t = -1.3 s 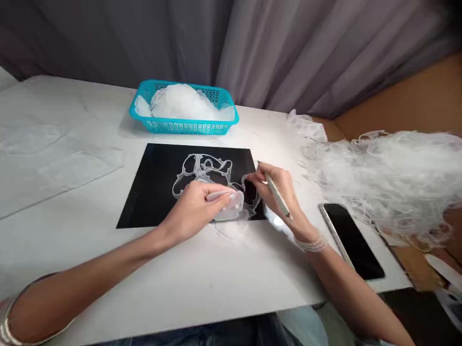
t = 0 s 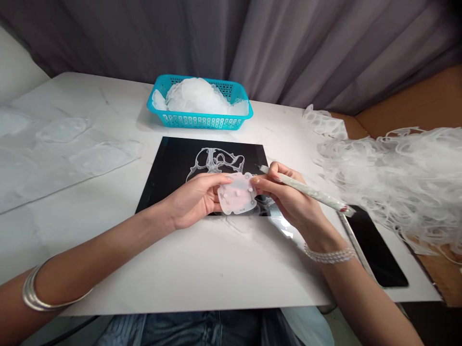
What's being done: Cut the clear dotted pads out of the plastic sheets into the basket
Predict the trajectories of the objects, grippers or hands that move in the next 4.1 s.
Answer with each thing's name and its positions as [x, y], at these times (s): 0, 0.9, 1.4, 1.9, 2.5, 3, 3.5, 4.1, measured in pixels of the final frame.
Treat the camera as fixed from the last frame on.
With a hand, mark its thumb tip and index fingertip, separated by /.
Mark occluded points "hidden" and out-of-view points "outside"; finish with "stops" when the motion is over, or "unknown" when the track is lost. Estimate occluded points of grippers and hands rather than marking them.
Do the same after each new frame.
white craft knife: [305, 188] [358, 179] [301, 184] [308, 163] [268, 240] [261, 258] [251, 249] [379, 182]
cut-up clear plastic sheet: [224, 166] [224, 166] [237, 184] [234, 173] [227, 169] [227, 169] [227, 169] [238, 166]
clear dotted pad: [236, 194] [199, 103] hidden hidden hidden hidden hidden hidden
clear dotted pad: hidden [247, 204] [246, 205] [237, 190] [232, 187] [232, 187] [232, 187] [293, 167]
clear dotted pad: hidden [215, 188] [214, 189] [215, 168] [212, 167] [212, 167] [212, 167] [251, 168]
left hand: [234, 177]/[247, 179] [203, 97]/[212, 93] [220, 155]/[222, 139] [223, 137]/[229, 122] [220, 223]/[227, 203] [217, 221]/[222, 200] [215, 222]/[219, 212] [212, 218]/[224, 203]
right hand: [253, 179]/[276, 183] [352, 140]/[309, 154] [284, 157]/[267, 163] [300, 138]/[287, 141] [232, 211]/[227, 211] [235, 213]/[227, 219] [229, 208]/[223, 207] [315, 168]/[315, 156]

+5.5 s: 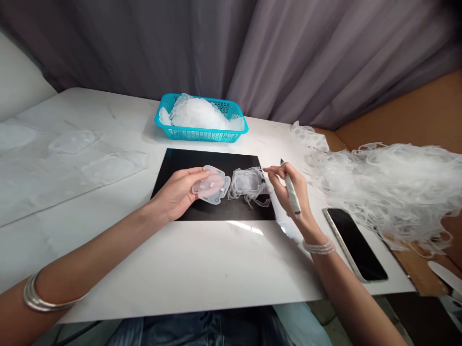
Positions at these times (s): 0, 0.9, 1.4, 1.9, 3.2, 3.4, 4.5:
white craft knife: [291, 189] [269, 205] [340, 192] [331, 183] [282, 167] [283, 172] [245, 222]
cut-up clear plastic sheet: [250, 186] [250, 186] [250, 186] [250, 186] [239, 197] [228, 188] [228, 188]
clear dotted pad: [212, 185] [235, 168] [224, 183] [201, 89] hidden hidden hidden
clear dotted pad: [246, 182] [246, 182] [246, 182] [246, 182] [235, 173] [217, 181] [217, 181]
left hand: [212, 172]/[219, 171] [206, 165]/[220, 171] [213, 176]/[224, 174] [206, 106]/[202, 71] [222, 173]/[225, 174] [200, 182]/[205, 170] [209, 215]/[212, 195]
right hand: [269, 173]/[283, 181] [240, 184]/[258, 195] [321, 156]/[313, 167] [311, 155]/[300, 166] [266, 145]/[276, 153] [261, 145]/[252, 156] [216, 197]/[215, 204]

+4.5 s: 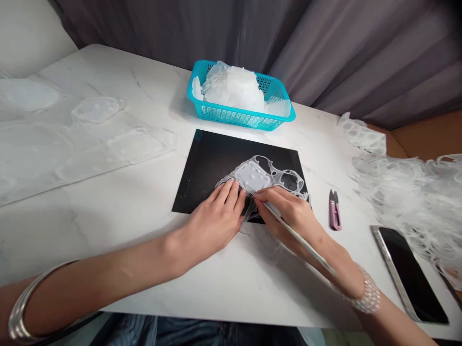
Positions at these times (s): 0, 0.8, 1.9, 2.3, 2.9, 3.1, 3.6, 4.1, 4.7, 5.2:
white craft knife: [297, 236] [289, 230] [292, 231] [279, 238] outside [420, 197] [346, 204] [326, 179] [333, 198] [332, 198]
cut-up clear plastic sheet: [266, 185] [266, 185] [266, 185] [266, 185] [274, 195] [287, 199] stops
clear dotted pad: [252, 176] [252, 176] [252, 176] [249, 172] [351, 158] [308, 160] [245, 190] [226, 163] [240, 177] [241, 176]
left hand: [242, 214]/[245, 191] [240, 213]/[243, 189] [237, 212]/[244, 192] [238, 214]/[244, 196] [236, 203]/[248, 188] [256, 171]/[258, 178] [271, 190]/[268, 196] [242, 149]/[244, 150] [241, 157]/[260, 162] [238, 152]/[261, 162]
right hand: [257, 198]/[254, 205] [254, 195]/[251, 199] [258, 199]/[250, 201] [250, 195]/[238, 187] [416, 150]/[398, 152] [361, 162]/[354, 142] [297, 173]/[311, 182] [300, 161]/[313, 165] [277, 181]/[300, 180] [275, 179]/[298, 181]

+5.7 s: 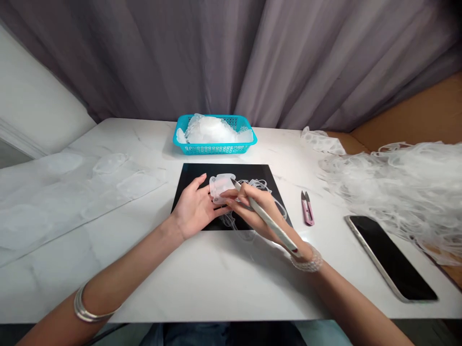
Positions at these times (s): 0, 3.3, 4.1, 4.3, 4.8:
white craft knife: [268, 220] hidden hidden hidden [247, 158]
clear plastic sheet of eight pads: hidden [31, 156] [246, 126] [394, 27] [224, 206]
left hand: [209, 175]/[230, 180] outside unknown

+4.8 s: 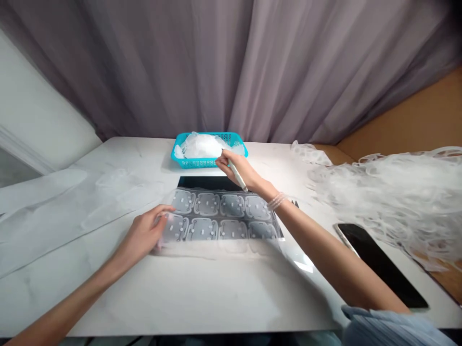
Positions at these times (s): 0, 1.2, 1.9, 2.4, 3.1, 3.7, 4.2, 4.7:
white craft knife: [235, 171] [267, 196] [245, 200] [249, 210] [350, 193] [292, 198] [285, 193] [280, 204]
clear dotted pad: [258, 206] [249, 191] [249, 191] [249, 191] [306, 176] [243, 199] [238, 192] [230, 201]
clear dotted pad: [262, 232] [260, 207] stops
left hand: [170, 212]/[176, 208] [238, 211]/[242, 199] [236, 210]/[240, 197] [234, 211]/[239, 196] [233, 209]/[241, 196] [251, 194]/[250, 198] [242, 187]/[246, 186] [224, 192]/[235, 193]
right hand: [221, 164]/[229, 166] [250, 182]/[250, 184] [237, 192]/[238, 198] [241, 196]/[237, 199] [317, 176]/[318, 171] [271, 177]/[271, 191] [270, 180]/[281, 188] [243, 197]/[262, 199]

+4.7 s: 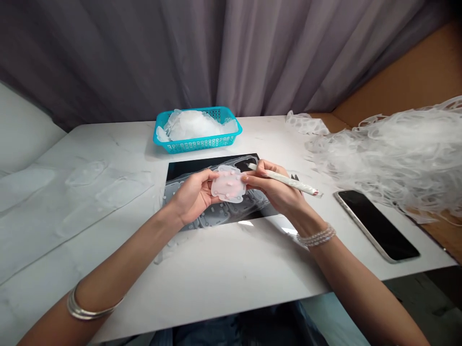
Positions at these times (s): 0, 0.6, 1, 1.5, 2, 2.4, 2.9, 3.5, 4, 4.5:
white craft knife: [285, 180] [292, 178] [274, 197] [338, 177] [319, 173] [298, 193] [274, 213] [266, 227] [395, 199] [310, 208]
clear dotted pad: [228, 184] [235, 176] [225, 178] [225, 178] [183, 86] hidden hidden hidden hidden hidden
clear dotted pad: [261, 186] [261, 186] [261, 186] [261, 186] [261, 186] [261, 186] [261, 186] [261, 186] [322, 173] [260, 173]
left hand: [220, 174]/[232, 174] [209, 165]/[223, 169] [210, 160]/[232, 167] [207, 160]/[231, 165] [196, 102]/[186, 85] [242, 202]/[252, 187] [243, 208]/[250, 193] [244, 208]/[250, 195] [242, 208]/[250, 194] [232, 170]/[249, 181]
right hand: [243, 177]/[264, 177] [252, 171]/[272, 175] [244, 175]/[258, 188] [329, 152]/[312, 152] [297, 151]/[298, 153] [268, 179]/[264, 176] [255, 195]/[249, 196] [255, 198]/[249, 199] [339, 176]/[338, 169] [275, 180]/[263, 170]

